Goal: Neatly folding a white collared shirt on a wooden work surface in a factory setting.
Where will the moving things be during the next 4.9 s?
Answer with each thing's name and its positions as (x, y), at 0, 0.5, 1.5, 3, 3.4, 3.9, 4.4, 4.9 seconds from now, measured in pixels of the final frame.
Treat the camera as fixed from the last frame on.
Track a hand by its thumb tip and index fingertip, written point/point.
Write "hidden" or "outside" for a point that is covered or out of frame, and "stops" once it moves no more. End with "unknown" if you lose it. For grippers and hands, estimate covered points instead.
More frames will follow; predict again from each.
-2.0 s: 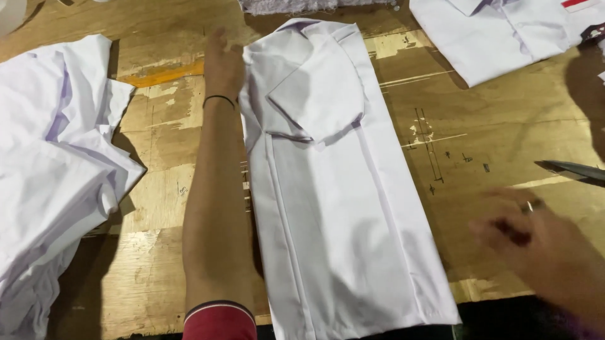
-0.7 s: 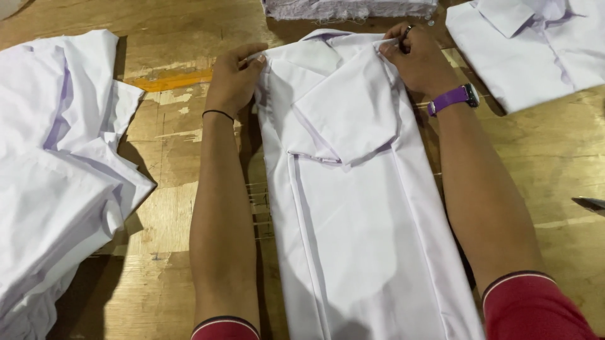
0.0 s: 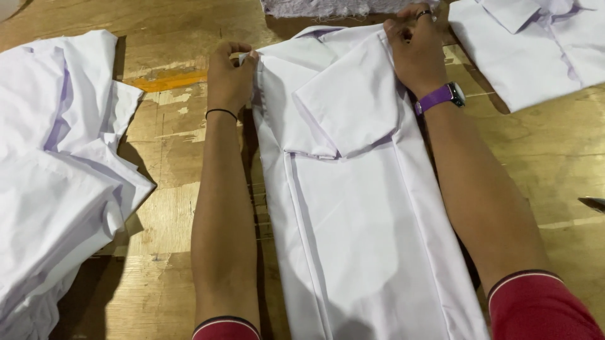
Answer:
left hand: (253, 52)/(251, 51) (256, 44)/(248, 61) (291, 49)/(284, 39) (290, 44)/(302, 42) (283, 49)/(292, 57) (286, 51)/(293, 55) (303, 53)/(299, 67) (289, 48)/(294, 54)
right hand: (388, 21)/(399, 17) (380, 24)/(385, 32) (340, 31)/(342, 19) (327, 41)/(333, 41) (340, 35)/(340, 44) (343, 40)/(345, 45) (336, 38)/(334, 50) (341, 33)/(341, 44)

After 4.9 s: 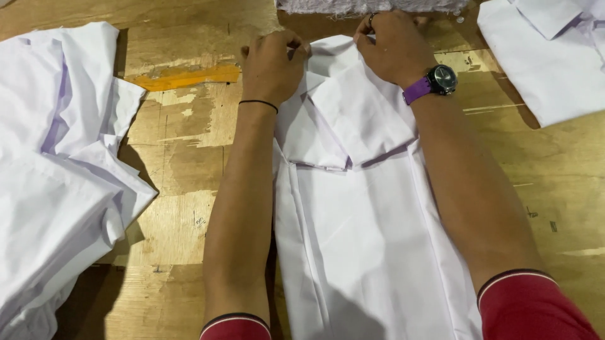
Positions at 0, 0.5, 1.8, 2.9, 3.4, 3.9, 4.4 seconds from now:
white collared shirt: (359, 191) (366, 225) outside (346, 167) (346, 168) (349, 191) (352, 190)
left hand: (302, 50)/(308, 56) (328, 134)/(320, 84) outside (250, 102)/(247, 122) (244, 108)/(233, 109) (261, 272)/(238, 232) (264, 264)/(270, 255)
right hand: (360, 35)/(359, 46) (432, 57)/(424, 50) outside (402, 85)/(402, 67) (424, 79)/(434, 61) (459, 224)/(469, 192) (446, 241)/(438, 243)

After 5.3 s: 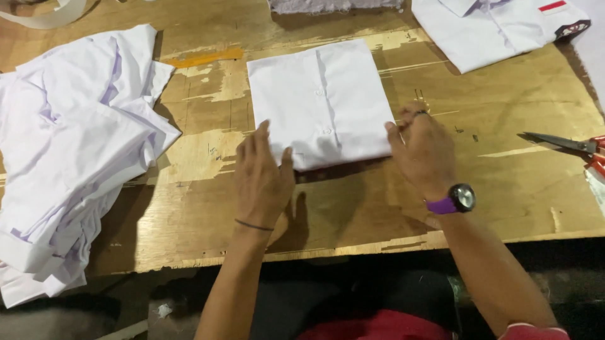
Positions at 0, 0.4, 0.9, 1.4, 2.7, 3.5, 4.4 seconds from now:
left hand: (286, 151)/(265, 124) (308, 146)/(291, 116) (306, 121)/(294, 99) (304, 118)/(288, 98) (295, 65)/(280, 58) (291, 60)/(288, 58) (286, 60)/(284, 43)
right hand: (384, 123)/(400, 125) (308, 138)/(312, 114) (320, 128)/(317, 111) (312, 122)/(311, 98) (306, 74)/(313, 55) (320, 64)/(318, 63) (313, 58)/(318, 58)

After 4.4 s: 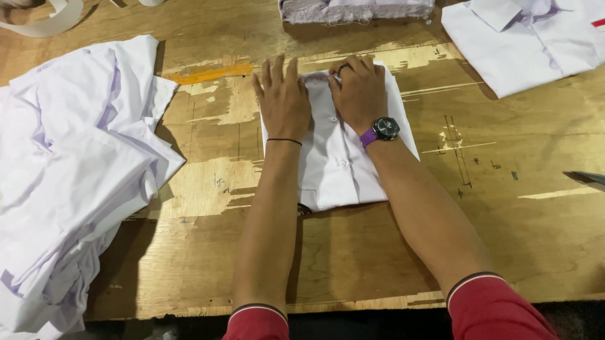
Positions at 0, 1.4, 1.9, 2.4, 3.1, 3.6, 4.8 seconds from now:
white collared shirt: (336, 138) (340, 138) (346, 148) (349, 171) (351, 169) (350, 172) (345, 163)
left hand: (298, 79)/(295, 60) (278, 102)/(246, 87) (269, 196)/(268, 196) (271, 227)/(274, 230) (284, 232)/(274, 235) (291, 237)/(265, 216) (330, 131)/(317, 103)
right hand: (328, 77)/(333, 76) (407, 102)/(411, 115) (425, 167)/(426, 169) (428, 198)/(435, 194) (431, 218)/(439, 208) (341, 260)/(342, 221) (334, 123)/(339, 102)

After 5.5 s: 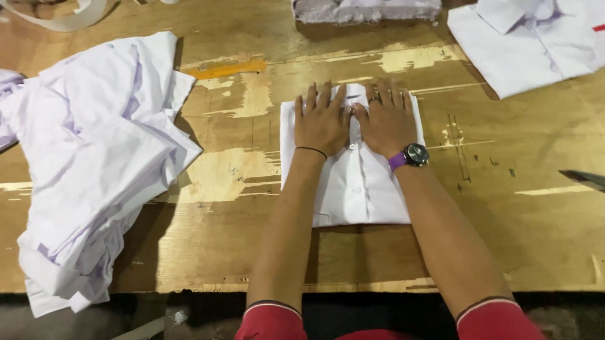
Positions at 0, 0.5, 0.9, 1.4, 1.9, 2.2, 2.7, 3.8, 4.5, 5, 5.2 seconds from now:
left hand: (348, 112)/(343, 88) (349, 104)/(343, 90) (353, 105)/(341, 87) (351, 106)/(334, 89) (349, 105)/(334, 87) (346, 95)/(333, 71) (347, 103)/(333, 86) (305, 79)/(302, 58) (296, 219)/(278, 220) (297, 213)/(277, 196) (299, 210)/(281, 194)
right hand: (355, 105)/(368, 88) (356, 105)/(368, 89) (358, 107)/(371, 87) (360, 108)/(371, 88) (358, 106)/(370, 87) (366, 102)/(381, 76) (361, 105)/(377, 87) (369, 98)/(373, 78) (269, 165)/(282, 140) (271, 146)/(279, 123) (282, 148)/(287, 125)

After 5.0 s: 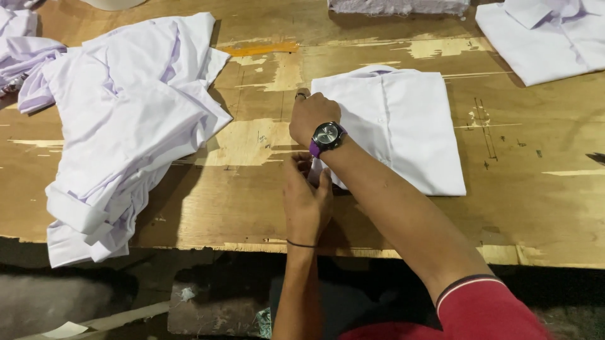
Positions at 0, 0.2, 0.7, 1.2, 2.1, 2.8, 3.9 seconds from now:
white collared shirt: (386, 130) (389, 131) (332, 124) (332, 97) (390, 156) (386, 152) (384, 150)
left hand: (327, 171)/(308, 155) (331, 166)/(314, 149) (330, 161)/(315, 142) (357, 168)/(369, 122) (354, 146)/(368, 121) (370, 129)/(378, 119) (371, 130)/(374, 106)
right hand: (300, 117)/(308, 97) (310, 119)/(316, 99) (300, 70)/(290, 79) (382, 35)/(379, 6) (410, 123)/(396, 113) (392, 117)/(390, 112) (383, 121)/(382, 111)

